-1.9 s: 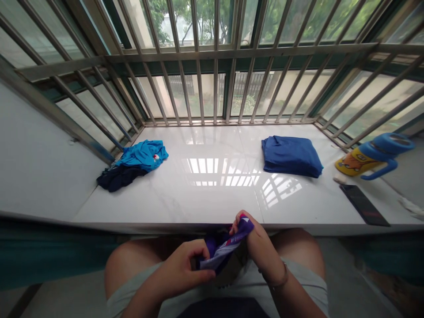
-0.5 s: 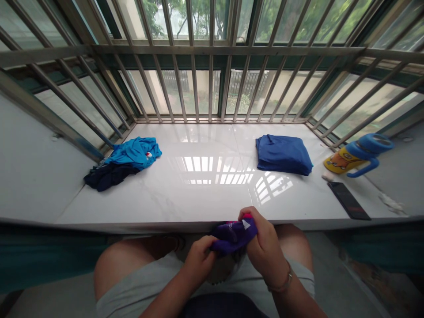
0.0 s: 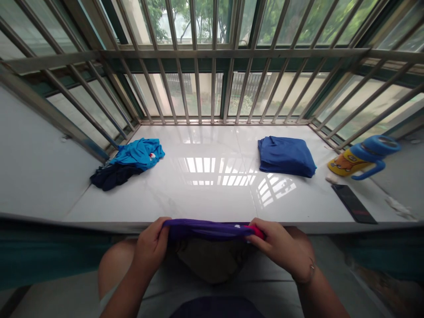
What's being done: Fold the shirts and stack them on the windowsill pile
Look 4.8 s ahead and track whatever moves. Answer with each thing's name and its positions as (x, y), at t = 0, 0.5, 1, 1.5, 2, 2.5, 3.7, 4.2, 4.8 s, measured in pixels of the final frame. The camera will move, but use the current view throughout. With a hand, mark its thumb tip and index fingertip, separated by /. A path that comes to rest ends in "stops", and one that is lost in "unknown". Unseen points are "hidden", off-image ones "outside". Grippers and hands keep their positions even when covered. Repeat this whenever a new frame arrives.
purple sports shirt: (211, 231) (209, 242) (198, 209) (208, 194) (208, 196) (205, 198) (205, 200) (206, 197) (204, 196)
left hand: (167, 223)/(173, 223) (162, 233)/(161, 237) (156, 161)/(150, 173) (177, 173)/(180, 173) (171, 195)/(164, 185) (163, 198)/(151, 189) (209, 171)/(204, 163) (220, 166)/(224, 161) (219, 167)/(224, 164)
right hand: (250, 236)/(252, 239) (256, 243)/(256, 247) (254, 159)/(260, 165) (232, 176)/(234, 165) (239, 184)/(242, 173) (271, 187)/(277, 182) (271, 181)/(280, 178) (270, 178)/(271, 178) (243, 217)/(233, 212)

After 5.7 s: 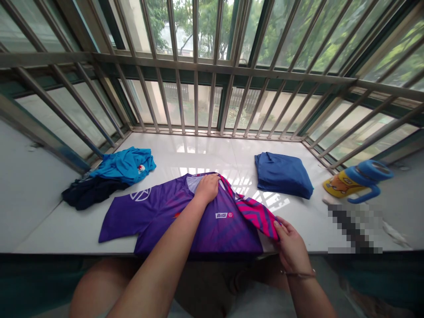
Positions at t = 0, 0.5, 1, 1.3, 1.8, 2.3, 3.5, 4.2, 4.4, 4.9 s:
left hand: (218, 182)/(221, 178) (215, 183)/(221, 178) (220, 180)/(222, 176) (215, 182)/(222, 177) (222, 185)/(225, 182) (217, 182)/(220, 178) (219, 250)/(224, 250) (204, 259)/(209, 249) (157, 230)/(164, 223) (113, 213)/(111, 214)
right hand: (273, 218)/(274, 216) (231, 256)/(226, 259) (246, 240)/(237, 235) (257, 224)/(253, 222) (253, 222)/(252, 218) (264, 224)/(261, 221) (261, 228)/(257, 224) (239, 226)/(235, 214) (209, 232)/(206, 216) (190, 245)/(185, 228)

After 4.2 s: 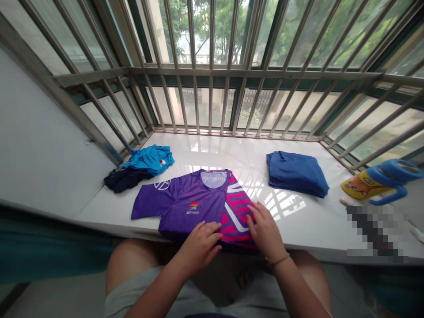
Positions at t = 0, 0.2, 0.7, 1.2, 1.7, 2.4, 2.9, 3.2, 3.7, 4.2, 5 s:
purple sports shirt: (207, 208) (205, 210) (204, 210) (211, 211) (212, 212) (212, 211) (212, 212) (208, 209) (213, 211) (214, 205) (215, 205)
left hand: (216, 241)/(220, 234) (176, 213)/(181, 208) (141, 198)/(138, 199) (186, 247)/(189, 243) (171, 229)/(171, 216) (162, 220)/(173, 208) (158, 223)/(171, 214) (165, 210)/(171, 209) (199, 174)/(197, 175) (206, 154)/(203, 154) (194, 195)/(194, 198)
right hand: (248, 216)/(245, 206) (221, 219)/(218, 205) (204, 228)/(199, 213) (210, 212)/(209, 208) (203, 217)/(205, 208) (189, 198)/(194, 193) (205, 226)/(204, 219) (230, 194)/(230, 196) (226, 174)/(229, 177) (233, 157)/(234, 159) (236, 200)/(234, 203)

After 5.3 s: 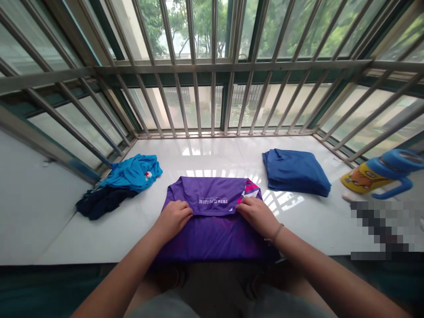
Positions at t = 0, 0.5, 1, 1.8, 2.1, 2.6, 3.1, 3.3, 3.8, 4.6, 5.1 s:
purple sports shirt: (213, 220) (215, 220) (213, 219) (213, 220) (214, 221) (212, 219) (208, 217) (207, 225) (209, 230) (212, 228) (219, 222)
left hand: (191, 213)/(191, 216) (192, 217)/(192, 219) (195, 201)/(193, 204) (178, 173)/(179, 174) (187, 178)/(185, 178) (185, 175)/(184, 175) (176, 174)/(175, 175) (164, 207)/(165, 209) (163, 196)/(161, 194) (170, 198)/(169, 192) (175, 203)/(173, 196)
right hand: (238, 208)/(235, 210) (246, 213)/(240, 213) (250, 191)/(247, 190) (249, 174)/(247, 174) (244, 180)/(244, 179) (249, 181)/(248, 180) (256, 186)/(250, 184) (254, 231)/(246, 232) (257, 215)/(261, 216) (256, 198)/(257, 201) (254, 190)/(254, 188)

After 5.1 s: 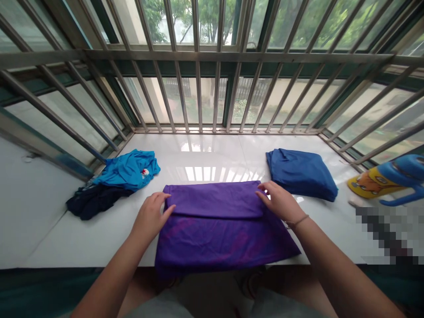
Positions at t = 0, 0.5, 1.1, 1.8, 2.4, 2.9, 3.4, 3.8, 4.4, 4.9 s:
purple sports shirt: (219, 225) (219, 226) (221, 227) (216, 231) (217, 230) (214, 230) (216, 230) (216, 229) (216, 231) (215, 207)
left hand: (172, 204)/(171, 196) (175, 209)/(179, 207) (174, 231)/(180, 229) (161, 224)/(162, 224) (169, 211)/(163, 214) (164, 214)/(158, 214) (162, 215)/(156, 213) (163, 212)/(155, 220) (162, 204)/(160, 204) (175, 178)/(167, 181)
right hand: (257, 193)/(257, 189) (256, 207)/(255, 209) (266, 212)/(261, 213) (265, 228)/(258, 225) (265, 229)/(260, 226) (266, 228)/(261, 226) (277, 221)/(271, 219) (266, 207)/(269, 210) (262, 194)/(261, 193) (256, 174)/(254, 175)

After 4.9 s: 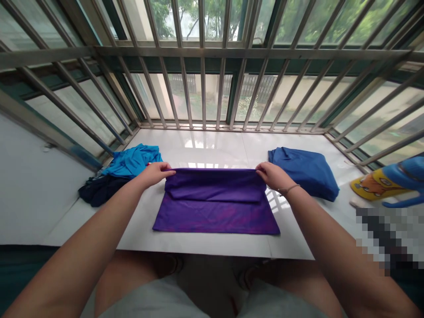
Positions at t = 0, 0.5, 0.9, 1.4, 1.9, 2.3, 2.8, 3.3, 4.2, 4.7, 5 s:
purple sports shirt: (215, 201) (219, 202) (218, 207) (216, 203) (215, 203) (219, 203) (193, 201) stops
left hand: (178, 172)/(171, 174) (164, 206)/(166, 207) (164, 217)/(168, 213) (185, 194)/(184, 182) (166, 191)/(161, 183) (157, 189)/(154, 183) (157, 190)/(153, 183) (157, 190)/(153, 183) (157, 190)/(154, 183) (157, 190)/(154, 183) (158, 194)/(160, 186)
right hand: (257, 172)/(255, 173) (270, 208)/(266, 208) (266, 223)/(264, 224) (245, 200)/(252, 187) (263, 206)/(268, 207) (261, 197)/(264, 199) (176, 199)/(173, 197) (167, 222)/(168, 223) (176, 203)/(171, 201) (172, 196)/(160, 199) (169, 202)/(162, 204)

